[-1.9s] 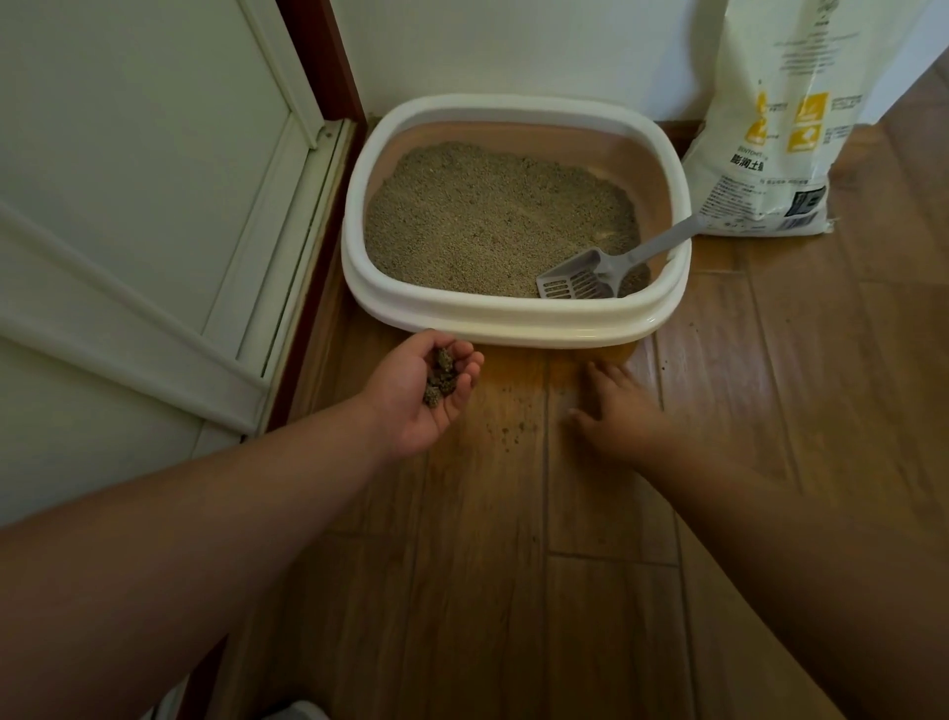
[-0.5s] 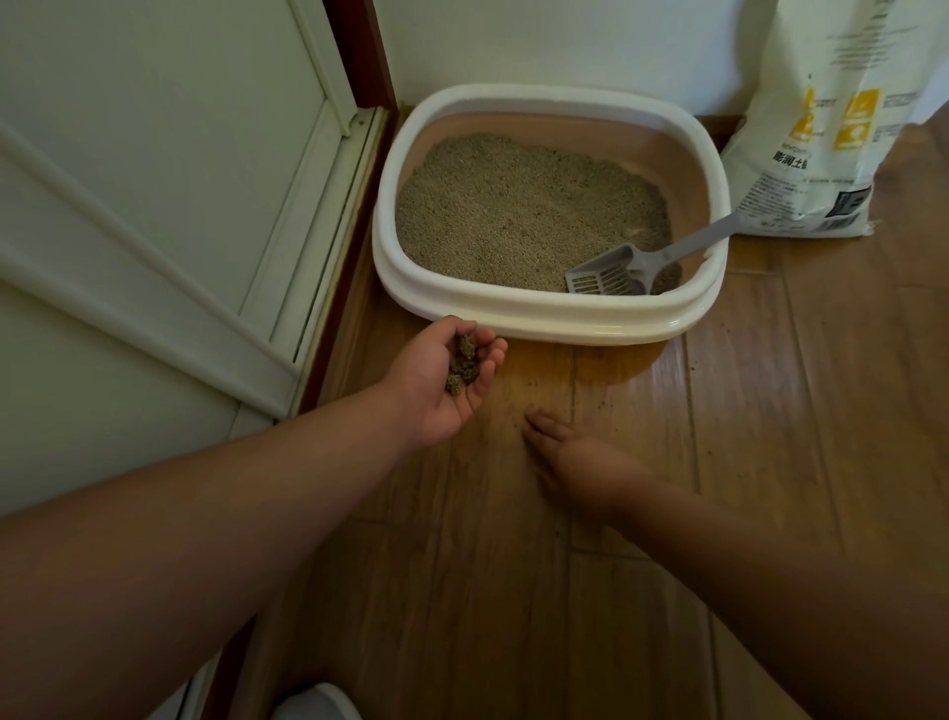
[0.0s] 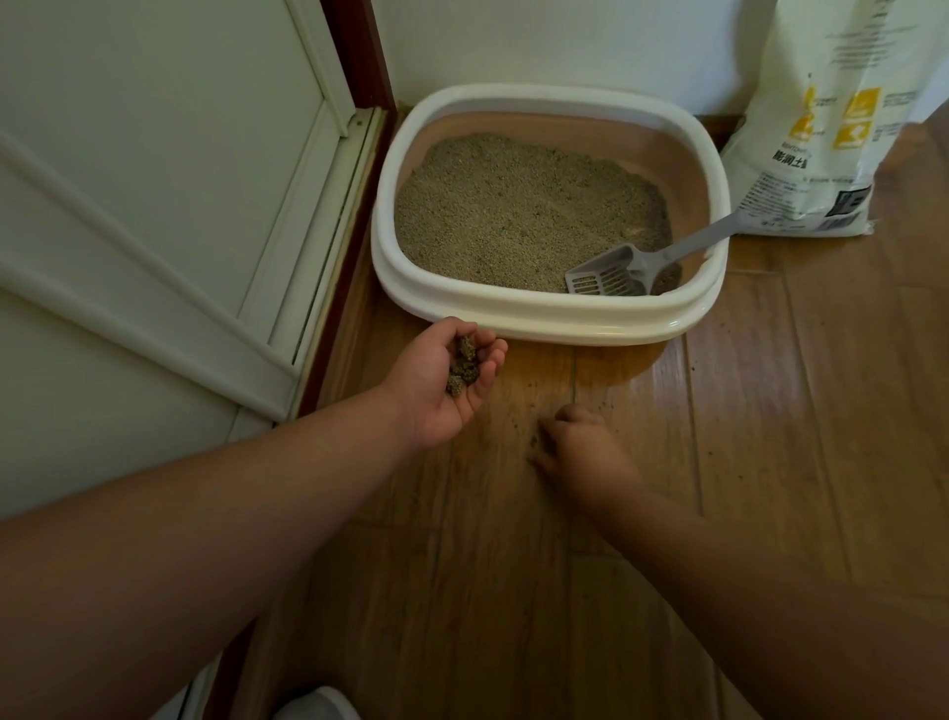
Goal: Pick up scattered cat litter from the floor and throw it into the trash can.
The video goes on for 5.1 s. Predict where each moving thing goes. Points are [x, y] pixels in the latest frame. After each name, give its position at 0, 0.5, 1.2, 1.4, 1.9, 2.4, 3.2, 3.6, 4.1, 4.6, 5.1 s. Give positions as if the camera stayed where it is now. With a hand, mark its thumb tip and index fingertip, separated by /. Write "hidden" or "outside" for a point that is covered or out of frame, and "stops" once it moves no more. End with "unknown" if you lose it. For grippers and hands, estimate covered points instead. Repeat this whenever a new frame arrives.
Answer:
handful of gray-brown cat litter clumps: [463, 365] [461, 365] [463, 376] [475, 370] [453, 369] [459, 360] [502, 313] [514, 186] outside hidden hidden
left hand: [484, 329]/[496, 339] [478, 328]/[490, 339] [474, 340]/[509, 346] [488, 333]/[525, 336] [467, 333]/[491, 344] [476, 325]/[499, 333] [510, 272]/[542, 275] [524, 128]/[543, 132] outside unknown
right hand: [531, 445]/[536, 419] [534, 439]/[522, 430] [524, 361]/[530, 353] [524, 314]/[523, 302] [521, 353]/[525, 349] [553, 446]/[542, 435] [547, 283]/[521, 275] [690, 69]/[668, 75] outside unknown

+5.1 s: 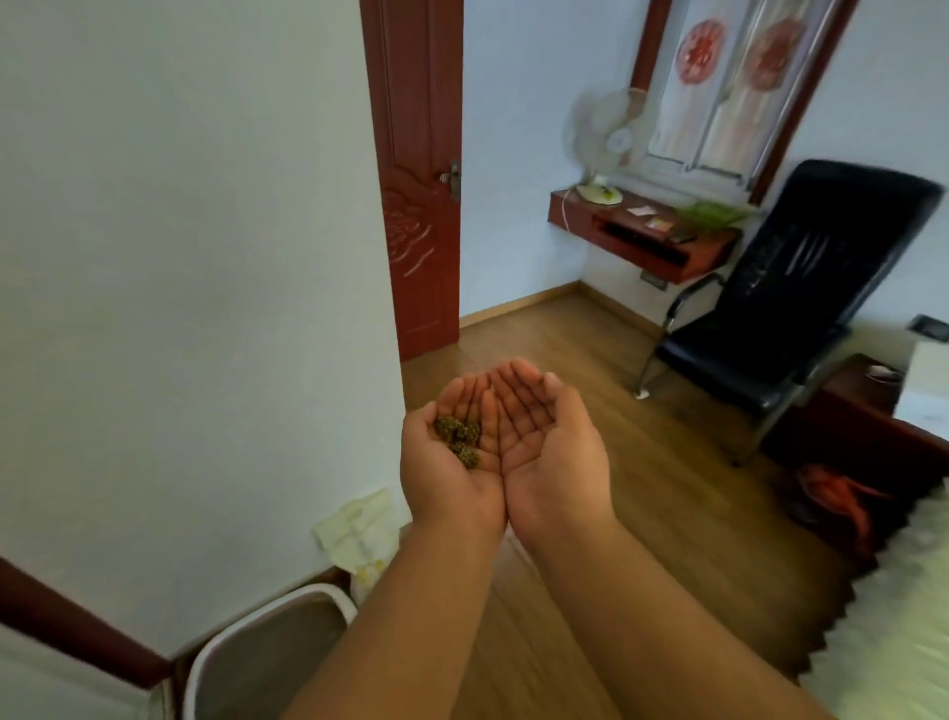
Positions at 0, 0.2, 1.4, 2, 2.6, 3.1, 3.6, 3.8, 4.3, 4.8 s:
handful of gray-brown cat litter clumps: [460, 438] [506, 437] [747, 502] [893, 445] [898, 341] [870, 310] [947, 285] outside outside outside
left hand: [453, 407]/[469, 381] [508, 407]/[531, 387] [757, 472]/[801, 473] [892, 419]/[941, 414] [908, 325]/[944, 319] [874, 295]/[904, 291] outside outside outside outside
right hand: [542, 388]/[508, 376] [600, 405]/[567, 386] [879, 534]/[849, 495] outside outside outside/[935, 289] outside outside outside outside

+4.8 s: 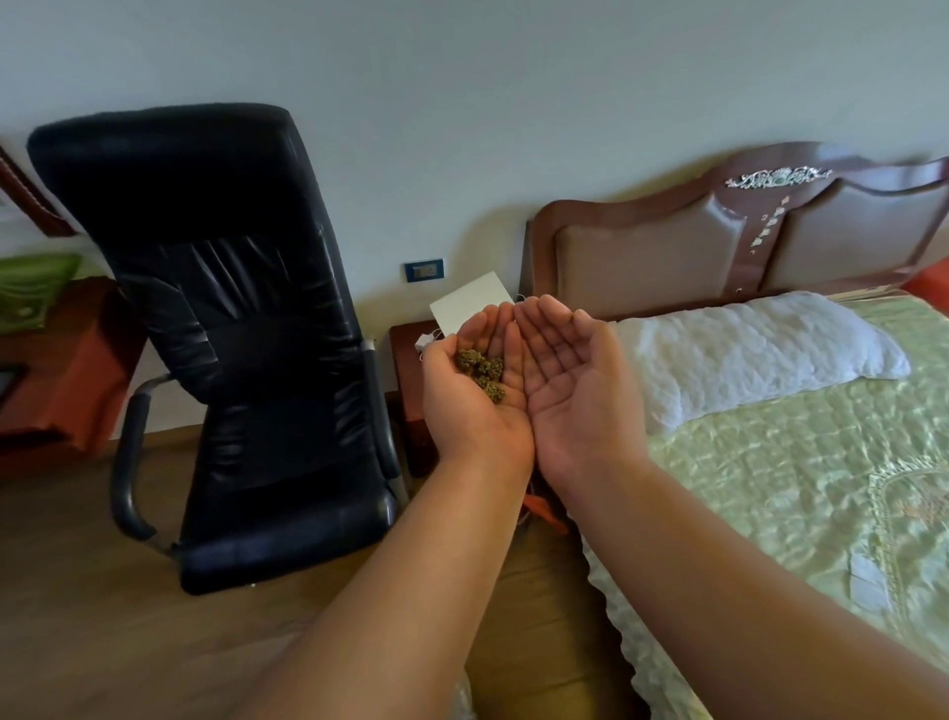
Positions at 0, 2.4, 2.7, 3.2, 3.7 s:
handful of gray-brown cat litter clumps: [482, 371] [505, 420] [508, 432] [522, 460] [503, 480]
left hand: [467, 339]/[491, 314] [475, 398]/[486, 386] [464, 421]/[472, 412] [457, 444]/[462, 437] [456, 450]/[465, 443]
right hand: [566, 321]/[532, 306] [505, 405]/[493, 403] [509, 417]/[497, 416] [521, 445]/[509, 446] [500, 466]/[497, 475]

